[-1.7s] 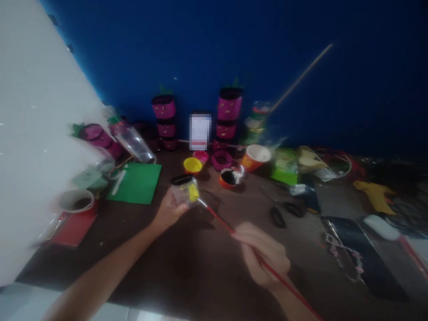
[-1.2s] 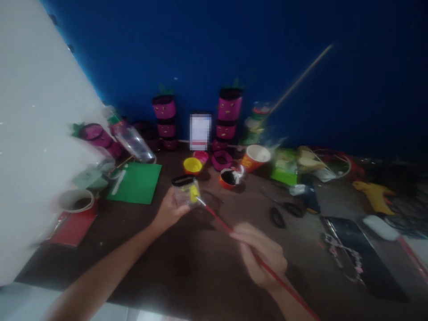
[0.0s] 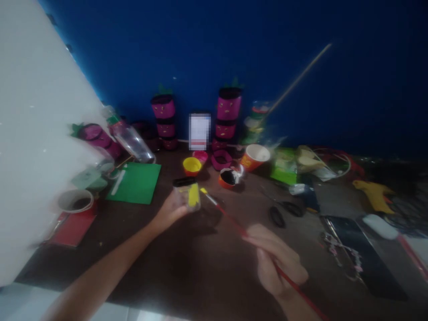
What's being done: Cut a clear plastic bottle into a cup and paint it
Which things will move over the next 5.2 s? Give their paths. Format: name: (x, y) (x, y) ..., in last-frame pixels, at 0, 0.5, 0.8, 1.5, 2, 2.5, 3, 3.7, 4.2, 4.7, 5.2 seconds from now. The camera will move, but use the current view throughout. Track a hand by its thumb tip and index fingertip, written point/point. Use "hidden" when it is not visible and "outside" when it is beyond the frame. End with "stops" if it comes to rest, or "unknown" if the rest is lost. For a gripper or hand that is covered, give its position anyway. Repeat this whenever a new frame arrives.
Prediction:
long red paintbrush: (259, 249) (252, 256) (252, 255) (260, 243) (256, 242) (253, 245) (250, 243) (252, 246) (251, 246) (255, 248) (248, 252)
left hand: (187, 207)/(189, 189) (181, 203)/(190, 188) (181, 204)/(190, 187) (183, 199)/(189, 186) (186, 205)/(190, 191) (187, 207)/(191, 194) (188, 206)/(191, 193) (187, 205)/(191, 192) (188, 207)/(191, 195) (183, 197)/(188, 188) (186, 206)/(191, 193)
right hand: (259, 245)/(249, 241) (248, 249)/(238, 244) (248, 248)/(236, 243) (261, 243)/(247, 232) (245, 233)/(238, 228) (241, 232)/(234, 228) (238, 231)/(232, 228) (243, 234)/(236, 232) (239, 233)/(232, 232) (244, 233)/(236, 233) (238, 242)/(229, 238)

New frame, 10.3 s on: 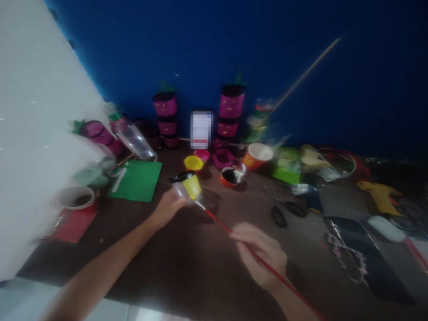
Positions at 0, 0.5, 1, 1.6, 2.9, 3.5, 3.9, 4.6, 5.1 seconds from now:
long red paintbrush: (249, 250) (251, 247) (256, 247) (257, 249) (259, 254) (248, 252) (249, 252) (254, 258) (246, 254)
left hand: (187, 198)/(189, 189) (187, 200)/(191, 190) (184, 197)/(192, 186) (181, 195)/(192, 187) (181, 199)/(194, 191) (185, 205)/(192, 189) (186, 207)/(191, 189) (186, 201)/(189, 188) (189, 206)/(189, 191)
right hand: (241, 241)/(233, 241) (244, 239)/(234, 237) (249, 238)/(239, 237) (250, 241)/(242, 242) (254, 246)/(244, 245) (246, 248)/(237, 241) (244, 247)/(235, 242) (251, 253)/(241, 248) (240, 248)/(231, 243)

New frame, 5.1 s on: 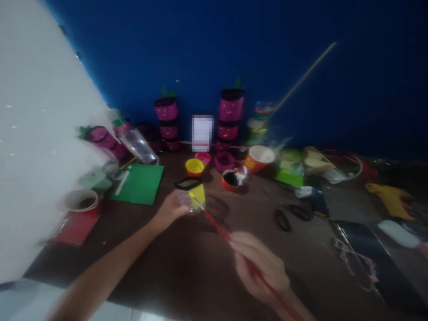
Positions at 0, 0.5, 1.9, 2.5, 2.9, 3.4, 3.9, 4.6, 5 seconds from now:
long red paintbrush: (246, 258) (244, 257) (265, 245) (262, 243) (268, 240) (271, 239) (274, 241) (261, 254) (258, 255)
left hand: (189, 208)/(190, 194) (190, 207)/(190, 193) (184, 198)/(193, 195) (182, 200)/(193, 198) (176, 198)/(195, 196) (171, 195)/(193, 196) (168, 199)/(193, 195) (172, 208)/(194, 197) (172, 203)/(193, 195)
right hand: (240, 251)/(231, 246) (237, 251)/(228, 244) (262, 237)/(253, 238) (251, 234)/(244, 235) (262, 230)/(255, 232) (266, 231)/(259, 232) (272, 235)/(262, 228) (255, 244)/(244, 243) (250, 244)/(241, 249)

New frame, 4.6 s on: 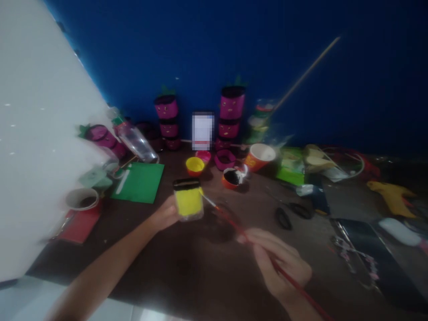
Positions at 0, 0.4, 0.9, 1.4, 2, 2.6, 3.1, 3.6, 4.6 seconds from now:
clear plastic cup with black rim and yellow paint: (189, 199) (187, 195) (184, 192) (189, 197) (190, 199) (183, 191) (182, 191) (169, 181) (167, 179)
long red paintbrush: (262, 252) (259, 253) (258, 250) (264, 253) (262, 253) (259, 255) (257, 253) (268, 230) (229, 179)
left hand: (173, 206)/(195, 196) (173, 201)/(194, 194) (170, 195)/(192, 194) (174, 203)/(194, 195) (178, 208)/(195, 197) (170, 195)/(190, 193) (168, 194)/(185, 186) (156, 177)/(183, 180) (151, 176)/(179, 175)
right hand: (255, 242)/(245, 241) (251, 242)/(242, 247) (255, 243)/(245, 244) (261, 245)/(248, 242) (256, 244)/(245, 243) (256, 246)/(247, 250) (253, 244)/(245, 248) (257, 218)/(251, 216) (213, 171)/(207, 172)

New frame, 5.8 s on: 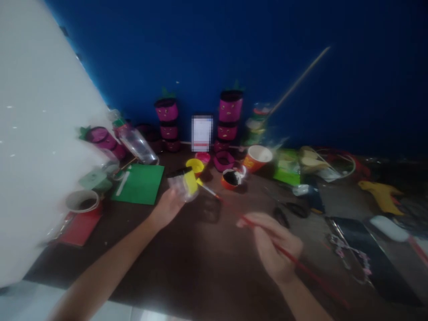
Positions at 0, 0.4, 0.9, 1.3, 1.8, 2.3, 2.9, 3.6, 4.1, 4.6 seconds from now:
long red paintbrush: (264, 235) (241, 246) (244, 249) (243, 244) (249, 246) (246, 244) (244, 243) (243, 243) (245, 243) (240, 250)
left hand: (178, 188)/(184, 182) (187, 197)/(188, 185) (186, 196)/(187, 184) (188, 198)/(193, 187) (183, 201)/(188, 186) (189, 203)/(193, 186) (188, 204)/(192, 186) (190, 195)/(188, 183) (184, 191)/(183, 183) (189, 201)/(189, 184)
right hand: (252, 226)/(246, 219) (233, 236)/(224, 232) (239, 238)/(229, 237) (237, 235)/(228, 232) (242, 237)/(232, 234) (239, 235)/(229, 232) (237, 235)/(228, 232) (236, 233)/(226, 231) (240, 234)/(230, 233) (233, 239)/(223, 232)

